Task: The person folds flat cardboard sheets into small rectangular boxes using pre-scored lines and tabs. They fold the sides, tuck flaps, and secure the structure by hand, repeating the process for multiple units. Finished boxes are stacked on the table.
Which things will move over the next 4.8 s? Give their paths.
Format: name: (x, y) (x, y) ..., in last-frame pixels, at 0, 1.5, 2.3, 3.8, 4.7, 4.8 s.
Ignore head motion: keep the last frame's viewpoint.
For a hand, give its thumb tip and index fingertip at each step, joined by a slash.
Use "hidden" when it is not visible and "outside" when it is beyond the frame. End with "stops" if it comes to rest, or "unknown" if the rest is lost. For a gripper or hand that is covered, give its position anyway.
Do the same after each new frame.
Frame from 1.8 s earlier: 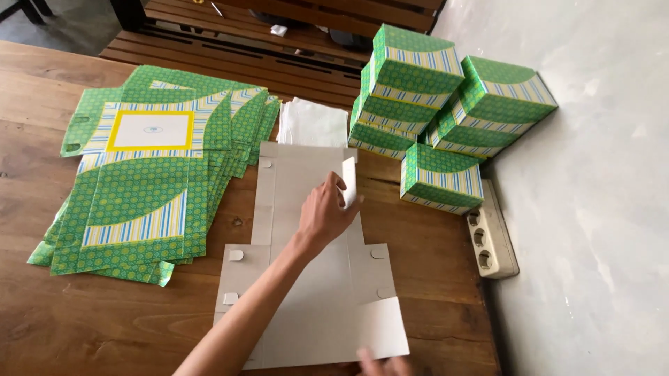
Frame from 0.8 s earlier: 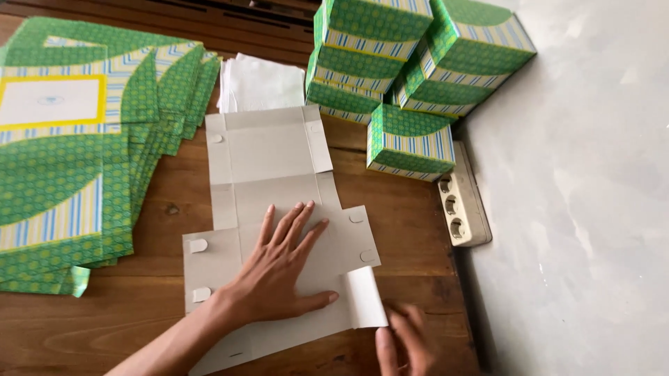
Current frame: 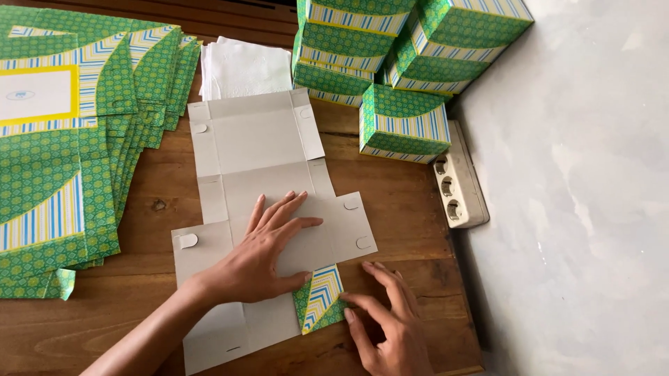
green patterned cardboard box blank with grey inside: (272, 214) (273, 217) (273, 218) (257, 217) (265, 208) (264, 210)
left hand: (308, 277)/(321, 224) (317, 306)/(323, 225) (318, 306)/(322, 225) (234, 330)/(191, 274) (251, 322)/(258, 308) (248, 310)/(252, 300)
right hand: (351, 310)/(342, 296) (355, 328)/(381, 282) (334, 263)/(359, 221) (260, 270)/(255, 226) (275, 257)/(259, 226) (279, 268)/(254, 229)

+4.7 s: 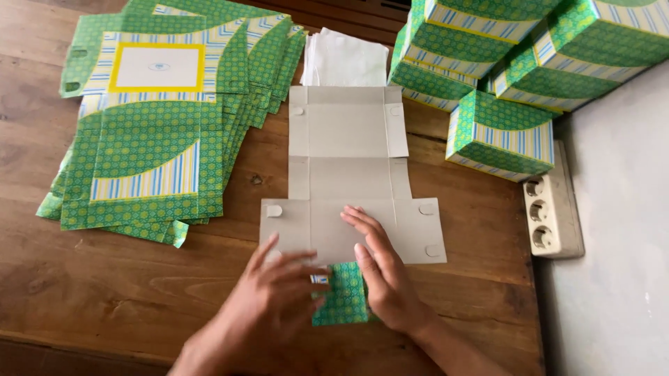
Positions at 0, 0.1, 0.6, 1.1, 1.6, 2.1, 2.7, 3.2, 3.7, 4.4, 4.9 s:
left hand: (323, 304)/(330, 293) (320, 293)/(324, 284) (314, 278)/(335, 228) (309, 328)/(340, 210) (315, 304)/(347, 203) (312, 263)/(348, 208) (310, 342)/(348, 205) (322, 296)/(348, 206) (315, 269)/(350, 207) (319, 331)/(357, 271) (324, 321)/(336, 286)
right hand: (356, 249)/(342, 216) (357, 260)/(339, 219) (345, 281)/(338, 217) (345, 281)/(338, 215) (345, 283)/(340, 214) (345, 282)/(339, 213) (345, 282)/(341, 215) (345, 282)/(342, 214) (346, 283)/(341, 215) (393, 303)/(370, 273) (445, 293)/(430, 279)

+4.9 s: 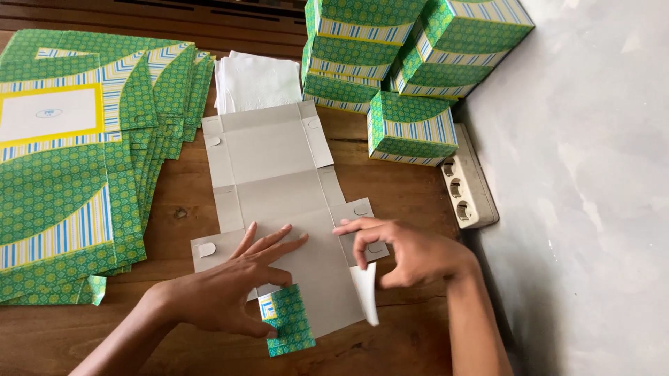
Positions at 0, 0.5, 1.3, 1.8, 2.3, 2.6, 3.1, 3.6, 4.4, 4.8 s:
green patterned cardboard box blank with grey inside: (280, 217) (288, 219) (288, 205) stops
left hand: (275, 340)/(283, 301) (221, 308)/(230, 295) (266, 273)/(248, 196) (312, 283)/(317, 222) (321, 301)/(324, 254) (325, 298)/(323, 251) (322, 286)/(324, 253) stops
right hand: (385, 282)/(368, 272) (396, 264)/(385, 265) (346, 276)/(363, 257) (326, 316)/(357, 278) (349, 265)/(347, 246) (342, 270)/(323, 197) (347, 279)/(324, 198) (336, 234)/(321, 199) (347, 281)/(323, 198) (338, 260)/(323, 199)

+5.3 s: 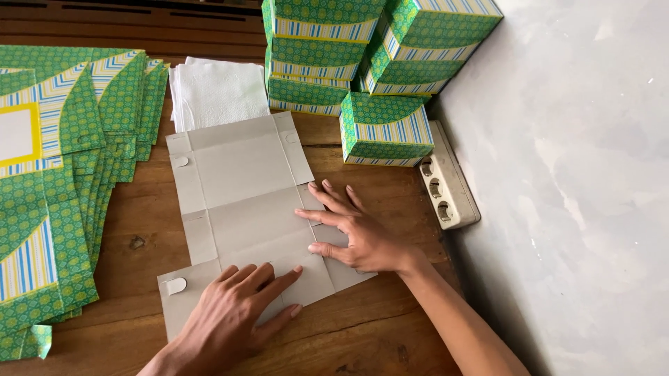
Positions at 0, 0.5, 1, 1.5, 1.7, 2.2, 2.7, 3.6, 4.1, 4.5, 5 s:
left hand: (298, 306)/(299, 269) (289, 301)/(297, 269) (233, 285)/(231, 259) (236, 294)/(244, 242) (244, 311)/(248, 236) (253, 327)/(253, 230) (229, 271)/(249, 225) (260, 337)/(252, 229) (235, 274)/(251, 236) (242, 298)/(252, 235) (258, 323)/(247, 291)
right hand: (310, 248)/(295, 211) (322, 296)/(295, 211) (305, 259)/(268, 248) (303, 267)/(263, 283) (304, 267)/(264, 283) (304, 267)/(265, 283) (305, 268)/(266, 284) (304, 268)/(266, 283) (307, 268)/(265, 283) (306, 267)/(266, 280) (319, 245)/(313, 266)

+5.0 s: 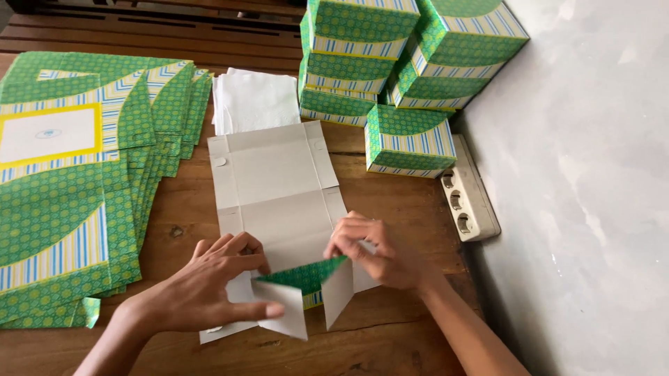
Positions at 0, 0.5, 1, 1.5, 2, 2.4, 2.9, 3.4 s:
green patterned cardboard box blank with grey inside: (284, 219) (283, 221) (280, 227) (288, 232) (287, 231) (289, 233) (292, 241) (311, 257)
left hand: (278, 314)/(268, 286) (307, 325)/(264, 276) (253, 365)/(259, 336) (233, 338)/(273, 338) (250, 313)/(293, 255) (266, 302)/(300, 264) (283, 351)/(295, 347) outside/(346, 362)
right hand: (339, 244)/(332, 266) (332, 335)/(322, 254) (392, 300)/(357, 270) (398, 265)/(362, 266) (360, 259)/(335, 225) (384, 254)/(350, 244) (407, 229)/(380, 231) (419, 317)/(438, 273)

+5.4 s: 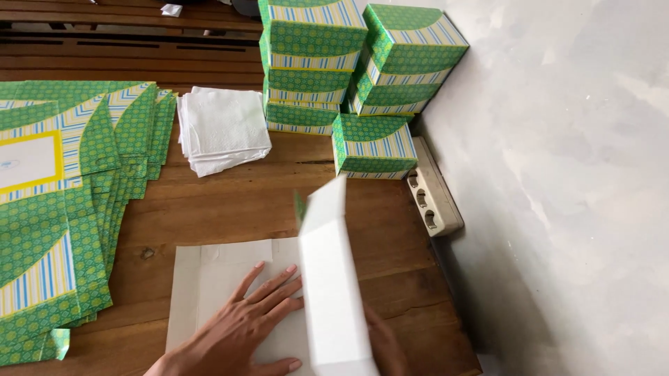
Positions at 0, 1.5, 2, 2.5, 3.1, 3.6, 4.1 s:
green patterned cardboard box blank with grey inside: (303, 298) (256, 306) stops
left hand: (302, 365)/(311, 296) (290, 343)/(289, 275) (287, 342)/(301, 281) stops
right hand: (349, 327)/(330, 308) (318, 326)/(325, 326) (310, 313)/(323, 307) (307, 266)/(324, 259) (306, 280)/(323, 254) (313, 332)/(328, 286) (307, 288)/(322, 250)

